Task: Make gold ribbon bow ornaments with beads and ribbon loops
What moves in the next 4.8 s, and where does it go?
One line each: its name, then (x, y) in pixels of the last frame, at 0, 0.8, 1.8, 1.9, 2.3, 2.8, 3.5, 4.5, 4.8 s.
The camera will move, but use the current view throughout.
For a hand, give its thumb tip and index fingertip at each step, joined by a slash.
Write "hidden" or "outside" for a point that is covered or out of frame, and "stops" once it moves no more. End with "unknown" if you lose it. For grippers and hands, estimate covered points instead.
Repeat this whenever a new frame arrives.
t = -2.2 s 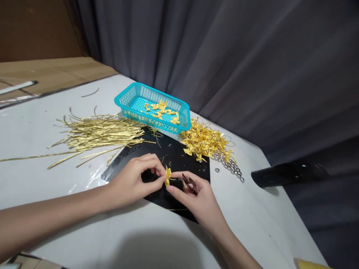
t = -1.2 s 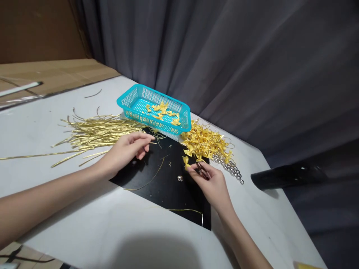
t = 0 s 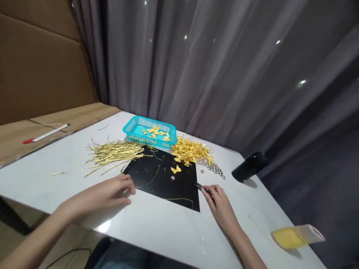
thin gold thread: (181, 200) (178, 196) (213, 160) (213, 163) (198, 157) (199, 133) (203, 135) (201, 140) (200, 138)
right hand: (204, 192)/(203, 189) (185, 175)/(172, 177) (214, 137)/(216, 136) (213, 142)/(215, 139) (220, 133)/(213, 131) (211, 134)/(203, 129) (209, 137)/(208, 133) (206, 141)/(205, 139) (207, 139)/(208, 138)

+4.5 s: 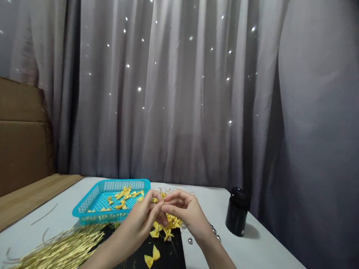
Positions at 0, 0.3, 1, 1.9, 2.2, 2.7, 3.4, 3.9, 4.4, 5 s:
thin gold thread: (162, 204) (162, 201) (166, 201) (163, 201) (163, 201) (164, 201) (166, 199) (166, 205) (152, 237) (152, 239)
right hand: (162, 208)/(166, 202) (164, 205)/(169, 199) (170, 196)/(174, 191) (165, 198)/(170, 195) (165, 199)/(169, 196) (166, 198)/(171, 194) (171, 197)/(171, 194) (173, 205)/(168, 207) (172, 204)/(169, 207) (171, 203)/(167, 193)

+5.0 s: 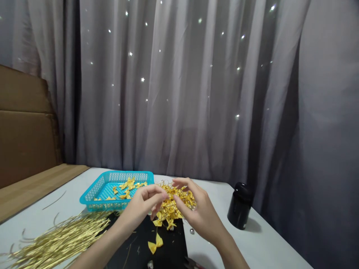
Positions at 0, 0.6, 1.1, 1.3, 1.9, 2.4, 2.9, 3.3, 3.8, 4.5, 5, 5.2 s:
thin gold thread: (157, 229) (164, 228) (158, 229) (162, 229) (157, 228) (152, 228) (156, 228) (149, 232) (153, 230) (163, 232) stops
left hand: (170, 193)/(168, 201) (173, 202)/(172, 210) (171, 203)/(171, 211) (171, 203)/(169, 210) (172, 202)/(169, 209) (173, 202)/(169, 210) (173, 200)/(168, 210) (173, 198)/(169, 207) (172, 201)/(170, 210) (170, 200)/(169, 206) (171, 200)/(165, 207) (171, 200)/(166, 207)
right hand: (177, 195)/(173, 185) (177, 200)/(177, 199) (179, 206)/(180, 202) (178, 205)/(181, 199) (177, 204)/(179, 198) (175, 198)/(176, 198) (174, 197)/(178, 198) (173, 198)/(178, 198) (173, 197)/(178, 197) (173, 197)/(176, 197) stops

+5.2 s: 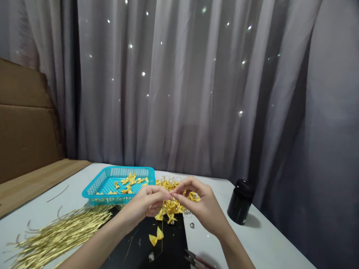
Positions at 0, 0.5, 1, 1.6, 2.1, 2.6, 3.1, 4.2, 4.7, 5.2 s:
thin gold thread: (163, 227) (163, 227) (160, 225) (160, 225) (157, 225) (157, 225) (157, 225) (153, 225) (158, 206) (170, 240)
left hand: (173, 196)/(167, 202) (170, 195)/(171, 202) (175, 196)/(172, 205) (174, 196)/(171, 207) (172, 195)/(172, 204) (174, 196)/(171, 206) (174, 196)/(170, 208) (169, 192)/(167, 201) (163, 184)/(163, 192) outside
right hand: (174, 194)/(176, 195) (178, 193)/(175, 192) (177, 198)/(173, 200) (177, 198)/(175, 200) (178, 195)/(176, 198) (176, 199)/(172, 201) (176, 199)/(172, 203) (169, 212)/(163, 202) (149, 227)/(149, 231) (166, 214)/(164, 215)

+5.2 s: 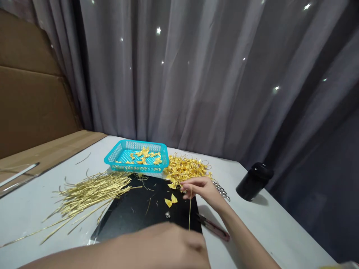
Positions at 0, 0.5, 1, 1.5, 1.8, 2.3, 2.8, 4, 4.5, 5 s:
gold ribbon bow: (171, 201) (171, 201) (172, 201) (172, 200) (172, 197) (165, 225) (157, 218) (160, 235) stops
thin gold thread: (190, 208) (185, 233) (186, 234) (187, 230) (193, 228) (184, 231) (174, 234) (178, 249) (175, 252) (172, 252)
left hand: outside (144, 210)/(144, 210) (171, 205)/(172, 204) (170, 208)/(172, 207) (171, 202)/(171, 205) (165, 217)/(163, 226) (155, 225)/(151, 230) (162, 226)/(156, 235) (161, 228)/(154, 235) (160, 228)/(154, 235)
right hand: (184, 186)/(181, 186) (186, 202)/(184, 205) (185, 210)/(184, 215) (195, 206)/(191, 210) (201, 206)/(197, 206) (174, 226)/(174, 232) (173, 225)/(173, 232) (169, 234)/(169, 242) (170, 236)/(168, 247) (171, 236)/(169, 248)

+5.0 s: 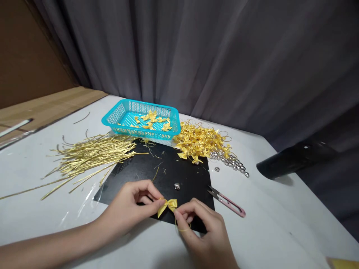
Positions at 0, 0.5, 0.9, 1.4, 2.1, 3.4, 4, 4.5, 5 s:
thin gold thread: (181, 227) (181, 228) (179, 229) (177, 227) (174, 214) (173, 207) (170, 198) stops
left hand: (167, 201)/(160, 206) (167, 202)/(159, 207) (167, 202)/(160, 207) (165, 203)/(160, 208) (166, 207)/(161, 216) (165, 199)/(161, 205) (158, 205)/(160, 200) (159, 206)/(160, 208) (155, 209)/(156, 217)
right hand: (180, 210)/(177, 221) (180, 211)/(178, 222) (181, 213)/(177, 224) (182, 213)/(178, 226) (182, 215)/(176, 226) (183, 214)/(179, 224) (179, 213)/(174, 224) (177, 214)/(172, 226) (177, 215)/(173, 228)

